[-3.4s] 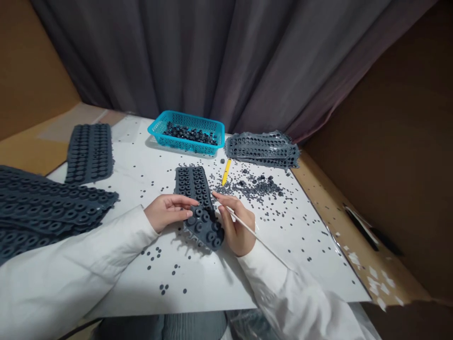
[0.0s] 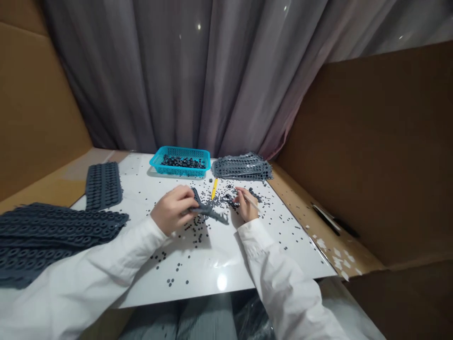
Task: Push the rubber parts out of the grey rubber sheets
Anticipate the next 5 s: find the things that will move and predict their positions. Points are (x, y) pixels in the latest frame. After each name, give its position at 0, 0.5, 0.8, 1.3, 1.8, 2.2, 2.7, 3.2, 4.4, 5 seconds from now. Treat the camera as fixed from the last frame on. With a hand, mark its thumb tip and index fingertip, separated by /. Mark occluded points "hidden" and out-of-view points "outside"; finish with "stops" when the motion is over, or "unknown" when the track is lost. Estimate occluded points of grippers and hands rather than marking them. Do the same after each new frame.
grey perforated rubber sheet: (203, 208) (211, 183) (220, 179) (191, 205) (189, 198) (188, 202) (188, 202) (192, 200) (187, 194) (181, 192)
thin white stick tool: (251, 201) (228, 217) (233, 221) (244, 201) (250, 198) (238, 203) (241, 209) (254, 208) (262, 211) (261, 212)
left hand: (197, 207)/(198, 208) (221, 147)/(215, 150) (216, 133)/(217, 126) (157, 191)/(155, 197) (151, 195)/(148, 203) (151, 197)/(143, 206) (153, 200)/(147, 203) (151, 204)/(148, 201) (143, 199)/(142, 187) (127, 195)/(130, 200)
right hand: (239, 191)/(234, 189) (213, 213)/(212, 199) (210, 221)/(210, 216) (231, 197)/(236, 204) (232, 191)/(238, 194) (232, 190)/(245, 194) (228, 197)/(241, 200) (236, 195)/(250, 200) (238, 198)/(252, 200) (237, 195)/(252, 197)

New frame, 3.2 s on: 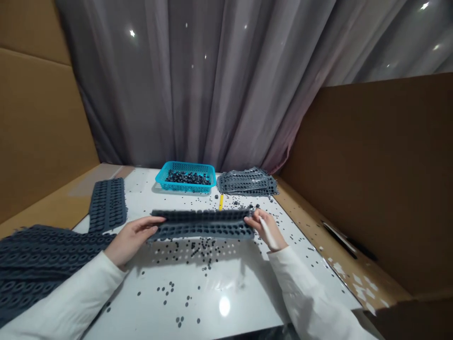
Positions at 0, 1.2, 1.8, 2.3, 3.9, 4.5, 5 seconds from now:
grey perforated rubber sheet: (203, 225) (199, 218) (193, 216) (156, 207) (33, 240) stops
grey perforated rubber sheet: (108, 204) (108, 204) (108, 204) (108, 204) (183, 204) (192, 235) (196, 231)
thin white stick tool: (267, 231) (276, 235) (275, 237) (234, 226) (211, 212) (219, 259) (233, 241)
clear plastic zip bag: (84, 187) (84, 187) (84, 187) (84, 187) (84, 187) (84, 187) (95, 180)
left hand: (159, 228)/(156, 225) (151, 222)/(151, 209) (136, 219)/(139, 225) (88, 201)/(84, 205) (173, 184)/(176, 184) unknown
right hand: (247, 217)/(261, 223) (249, 220)/(263, 222) (249, 218)/(263, 219) (212, 208)/(226, 206) (192, 213)/(209, 206) (207, 252)/(224, 250) (214, 237)/(228, 238)

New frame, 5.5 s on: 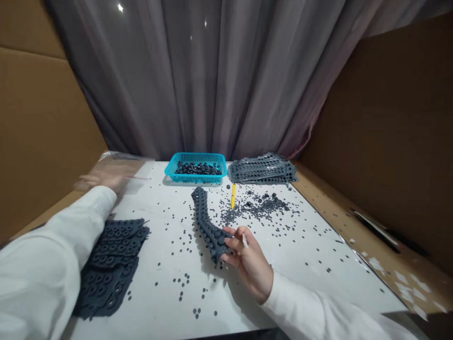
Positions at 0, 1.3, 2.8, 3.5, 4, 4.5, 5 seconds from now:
grey perforated rubber sheet: (207, 227) (204, 225) (198, 223) stops
thin white stick tool: (245, 241) (234, 262) (253, 299) (255, 299) (249, 281) (252, 288) (253, 276)
clear plastic zip bag: (117, 169) (115, 185) stops
left hand: (154, 174)/(152, 172) (196, 180)/(198, 180) (208, 295)/(214, 272) stops
right hand: (225, 237)/(240, 238) (222, 255)/(237, 255) (225, 294)/(219, 279) (224, 275)/(218, 272) (225, 282)/(218, 263) (224, 286)/(218, 266) (223, 265)/(218, 250)

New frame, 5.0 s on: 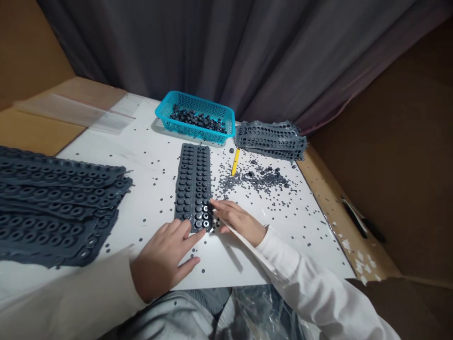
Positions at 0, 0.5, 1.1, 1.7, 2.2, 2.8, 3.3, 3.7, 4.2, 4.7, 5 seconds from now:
thin white stick tool: (249, 246) (244, 248) (243, 235) (237, 219) (237, 218) (234, 210) (232, 202) (232, 195) (232, 189) (233, 199) (232, 194)
right hand: (218, 231)/(213, 215) (215, 241)/(210, 221) (217, 230)/(212, 213) (217, 216)/(210, 201) (215, 205)/(211, 191) (211, 195)/(209, 184) (210, 195)/(205, 185) (215, 194)/(208, 184) (215, 183)/(211, 175) (212, 194)/(206, 183) (213, 182)/(211, 175)

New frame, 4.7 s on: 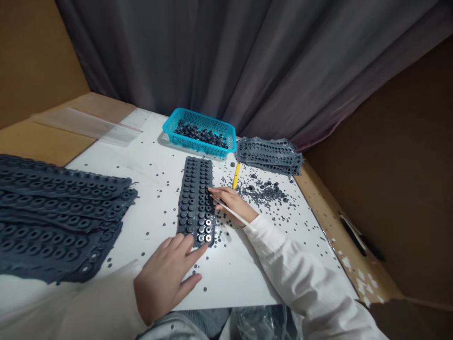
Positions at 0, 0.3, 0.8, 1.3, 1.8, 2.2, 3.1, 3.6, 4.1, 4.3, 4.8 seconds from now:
grey perforated rubber sheet: (197, 198) (197, 198) (197, 198) (197, 198) (198, 199) (197, 198) (198, 199) (200, 200) (200, 224) stops
thin white stick tool: (235, 213) (235, 208) (236, 208) (233, 201) (234, 195) (232, 196) (230, 192) (245, 181) (250, 203) (243, 204) (240, 199)
left hand: (197, 269)/(208, 248) (197, 269)/(209, 248) (197, 269)/(208, 248) (196, 269)/(208, 248) (196, 270)/(209, 249) (197, 269)/(209, 249) (198, 268)/(209, 250) (193, 244)/(197, 252) (201, 280)/(201, 292) (200, 282)/(202, 292) (199, 284)/(201, 294)
right hand: (215, 208)/(209, 196) (216, 196)/(214, 188) (214, 201)/(209, 189) (215, 195)/(210, 187) (215, 183)/(214, 177) (211, 188)/(209, 182) (213, 179)/(210, 173) (230, 173)/(228, 170) (227, 195)/(228, 193) (222, 195)/(223, 194) (219, 193)/(220, 193)

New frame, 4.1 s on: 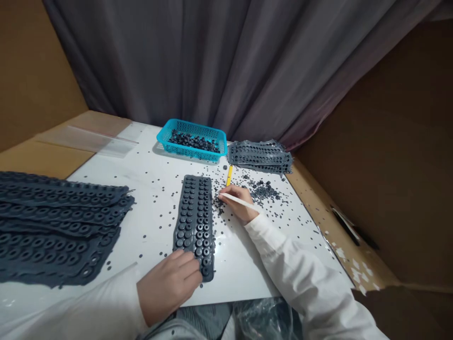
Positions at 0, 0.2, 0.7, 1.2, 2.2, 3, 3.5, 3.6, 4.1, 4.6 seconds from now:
thin white stick tool: (241, 201) (234, 203) (231, 198) (228, 205) (228, 189) (222, 192) (224, 188) (224, 189) (223, 190) (229, 176)
right hand: (219, 196)/(220, 194) (214, 195)/(215, 195) (211, 194)/(212, 195) (211, 189)/(208, 190) (212, 180)/(211, 181) (204, 184)/(204, 184) (205, 184)/(206, 184) (204, 185)/(205, 185) (204, 184)/(204, 184) (210, 175)/(211, 176)

